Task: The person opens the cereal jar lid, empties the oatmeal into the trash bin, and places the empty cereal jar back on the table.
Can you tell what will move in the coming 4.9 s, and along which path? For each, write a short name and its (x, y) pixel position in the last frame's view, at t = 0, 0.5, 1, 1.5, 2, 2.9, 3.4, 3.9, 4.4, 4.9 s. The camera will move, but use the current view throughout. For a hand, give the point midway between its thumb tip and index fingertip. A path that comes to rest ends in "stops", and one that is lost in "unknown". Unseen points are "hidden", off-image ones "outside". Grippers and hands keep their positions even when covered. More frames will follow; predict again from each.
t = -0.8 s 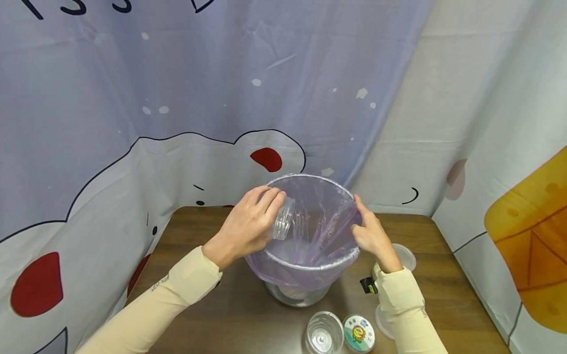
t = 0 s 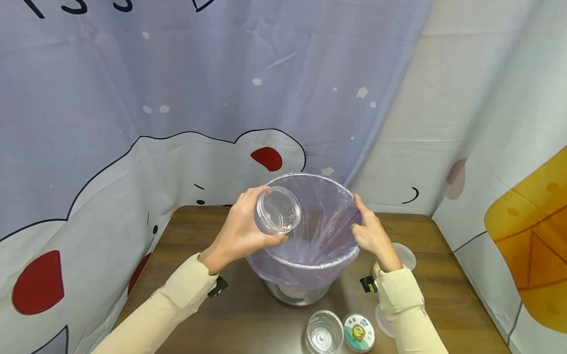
empty clear plastic jar: (276, 211) (276, 214) (280, 225) (289, 254) (290, 271) (290, 291) (292, 301) (294, 306) (298, 310) (295, 315)
left hand: (277, 213) (278, 216) (282, 227) (293, 255) (294, 273) (297, 293) (298, 301) (298, 306) (301, 309) (297, 312)

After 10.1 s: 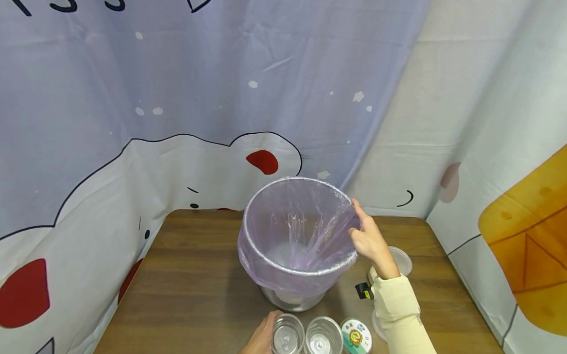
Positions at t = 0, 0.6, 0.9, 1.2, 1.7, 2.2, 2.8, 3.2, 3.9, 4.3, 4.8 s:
left hand: (284, 330) (284, 330) (283, 327) (282, 326) (283, 326) (282, 327) (291, 324) (306, 322) (324, 318) (333, 316) (334, 314)
right hand: (349, 214) (346, 208) (345, 202) (352, 199) (373, 211) (354, 260) (343, 322) (344, 320) (379, 260) (379, 255) (383, 255)

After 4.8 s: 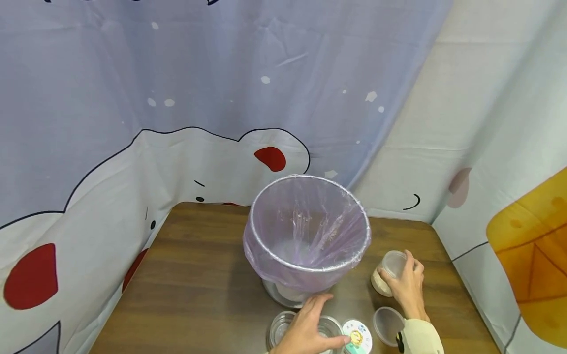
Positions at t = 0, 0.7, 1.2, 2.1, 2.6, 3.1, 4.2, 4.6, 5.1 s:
clear cereal jar with oatmeal: (389, 276) (378, 290) (352, 309) (316, 324) (312, 321) (311, 319) (302, 322) stops
clear screw lid of the cereal jar: (397, 265) (393, 282) (375, 304) (335, 319) (330, 314) (329, 312) (322, 317) stops
left hand: (337, 313) (340, 312) (336, 314) (315, 318) (314, 318) (312, 315) (308, 318) stops
right hand: (387, 258) (382, 270) (364, 290) (322, 303) (317, 293) (316, 292) (308, 302) (315, 301) (316, 301)

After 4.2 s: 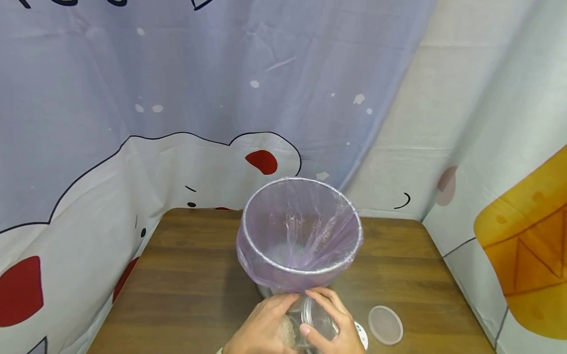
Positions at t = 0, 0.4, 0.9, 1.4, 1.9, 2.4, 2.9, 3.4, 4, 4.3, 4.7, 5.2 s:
right hand: (303, 305) (310, 303) (311, 303) (305, 316) (307, 309) (310, 302) (307, 309) (304, 317) (307, 307) (307, 305) (307, 304) (302, 314)

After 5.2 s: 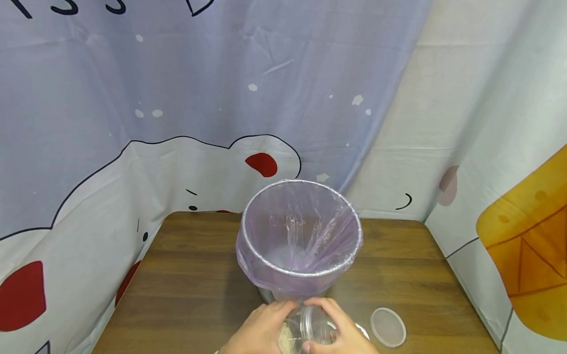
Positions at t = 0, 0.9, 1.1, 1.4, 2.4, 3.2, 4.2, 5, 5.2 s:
left hand: (302, 327) (296, 329) (296, 327) (295, 326) (294, 331) (291, 333) (295, 330) (291, 330) (289, 327)
right hand: (303, 317) (302, 320) (304, 312) (305, 310) (300, 330) (298, 338) (300, 328) (306, 328) (311, 326)

